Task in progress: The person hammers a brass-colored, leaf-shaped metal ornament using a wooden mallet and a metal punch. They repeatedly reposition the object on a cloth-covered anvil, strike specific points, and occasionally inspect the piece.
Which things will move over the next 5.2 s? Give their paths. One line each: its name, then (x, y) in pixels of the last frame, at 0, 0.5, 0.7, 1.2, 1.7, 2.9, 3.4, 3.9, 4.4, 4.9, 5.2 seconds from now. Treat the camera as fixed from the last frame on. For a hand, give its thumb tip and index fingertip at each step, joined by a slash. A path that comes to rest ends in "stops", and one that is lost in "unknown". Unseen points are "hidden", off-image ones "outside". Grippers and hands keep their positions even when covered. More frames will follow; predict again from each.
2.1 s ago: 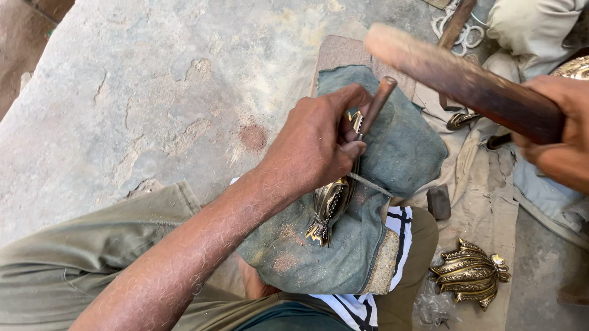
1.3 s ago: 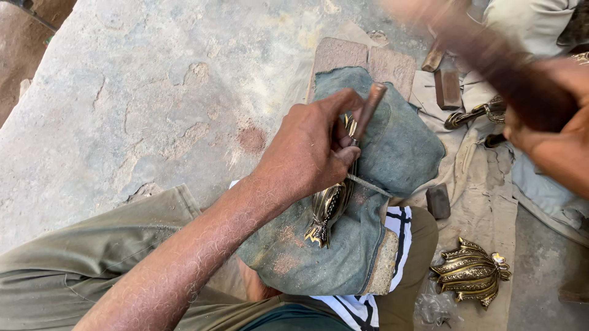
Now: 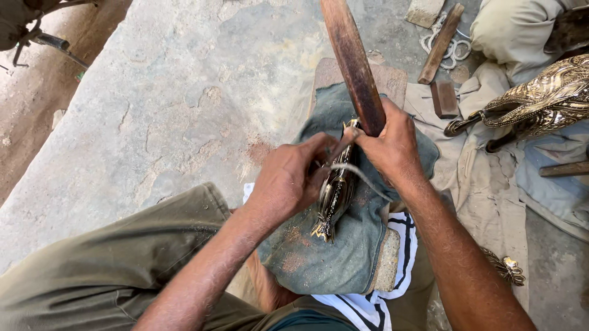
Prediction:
wooden mallet stick: (355, 66) (381, 69) (453, 80) (478, 87) (534, 85) (477, 232) (397, 321) (397, 329) outside stops
metal punch: (341, 147) (334, 128) (349, 125) (362, 127) (358, 129) (333, 130) (332, 203) hidden hidden hidden hidden
smooth ribbed brass leaf ornament: (337, 182) (339, 180) (339, 180) (339, 180) (339, 180) (339, 180) (342, 180) (330, 186) (341, 193) (335, 188) (333, 185)
thin holding rope: (354, 170) (354, 170) (354, 170) (354, 170) (354, 170) (354, 170) (354, 170) (354, 170) (354, 170) (354, 170) (345, 182)
left hand: (324, 168)/(331, 143) (339, 160)/(336, 142) (349, 158)/(350, 129) (352, 160)/(356, 124) (348, 161)/(357, 123) (329, 167)/(327, 134) (356, 206)/(332, 171) (300, 186)/(290, 204) (309, 191)/(293, 168) (299, 186)/(296, 168) (303, 190)/(285, 186)
right hand: (346, 132)/(365, 119) (364, 131)/(384, 121) (415, 132)/(436, 100) (489, 142)/(487, 123) (485, 154)/(484, 124) (449, 267)/(458, 253) (403, 318)/(414, 292) (376, 290)/(378, 271) (377, 281)/(381, 262) (363, 279)/(365, 260) (387, 240)/(392, 221)

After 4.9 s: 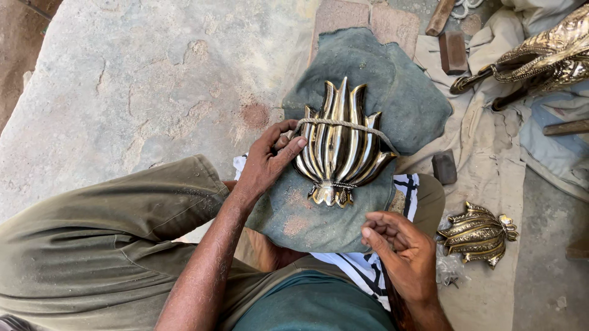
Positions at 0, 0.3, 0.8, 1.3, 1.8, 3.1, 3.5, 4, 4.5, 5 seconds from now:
metal punch: hidden hidden (342, 238) (334, 244) (337, 251) (335, 237) (328, 239) (336, 240) (333, 209) (321, 215)
smooth ribbed brass leaf ornament: (338, 144) (337, 141) (345, 137) (388, 149) (335, 148) (321, 157) (322, 148) (343, 133) stops
thin holding rope: (345, 124) (344, 127) (372, 177) (368, 206) (407, 174) (367, 202) (342, 186) (311, 167) (353, 185) (345, 191)
left hand: (301, 143)/(297, 125) (305, 147)/(286, 144) (344, 229)/(344, 209) (327, 246)/(343, 214) (341, 244)/(356, 209) (337, 232)/(349, 204) (334, 235)/(338, 216) (335, 241)/(352, 213) (339, 212)/(357, 176) (326, 216)/(344, 180)
right hand: (368, 233)/(370, 215) (393, 194)/(398, 175) (377, 89)/(374, 70) (446, 126)/(466, 112) (373, 202)/(368, 193) (354, 162)/(356, 143) (354, 151)/(364, 138) (378, 165)/(382, 161) (378, 169)/(381, 165) (379, 171)/(383, 167)

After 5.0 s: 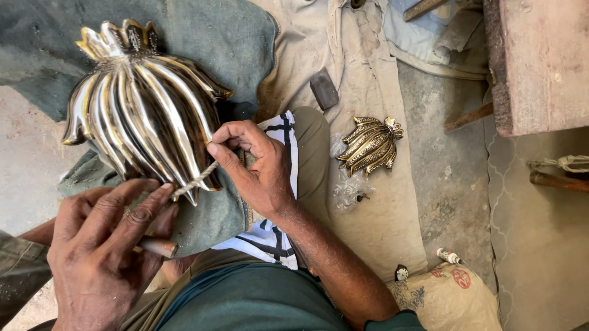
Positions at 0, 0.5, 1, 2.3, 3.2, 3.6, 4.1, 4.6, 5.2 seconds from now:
metal punch: (155, 246) (121, 225) (204, 209) (153, 84) (144, 86) (150, 93) (111, 96) (116, 88) (111, 90)
smooth ribbed brass leaf ornament: (145, 112) (145, 112) (145, 112) (135, 116) (134, 118) (131, 112) (131, 114) (130, 114) (126, 108)
left hand: (171, 235)/(163, 187) (167, 229)/(156, 197) (152, 246)/(126, 186) (68, 155)/(16, 127) (67, 159)/(12, 129) (64, 157)/(3, 126) (63, 158)/(4, 125) (64, 159)/(5, 127) (62, 156)/outside
right hand: (212, 148)/(217, 140) (210, 211)/(205, 196) (205, 212)/(200, 209) (137, 89)/(140, 69) (129, 87)/(133, 72) (140, 97)/(135, 84) (101, 108)/(83, 85) (102, 100)/(86, 85) (106, 109)/(78, 97)

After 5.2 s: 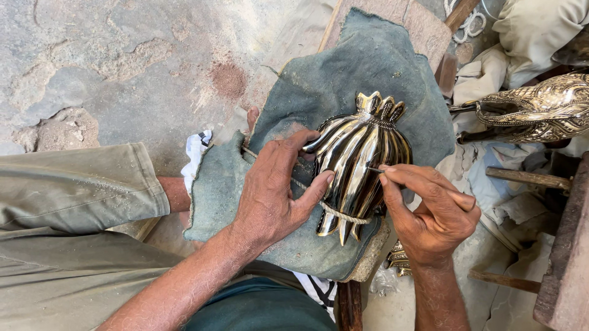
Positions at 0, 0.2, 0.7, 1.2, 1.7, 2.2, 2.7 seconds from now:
metal punch: (419, 185) (418, 189) (409, 219) (401, 218) (397, 228) (392, 232) (383, 244)
right hand: (383, 177)/(393, 170) (382, 182)/(392, 176) (381, 204)/(397, 202) (376, 198)/(386, 200) (374, 208)/(380, 209) (369, 210)/(377, 213) (358, 225)/(364, 226)

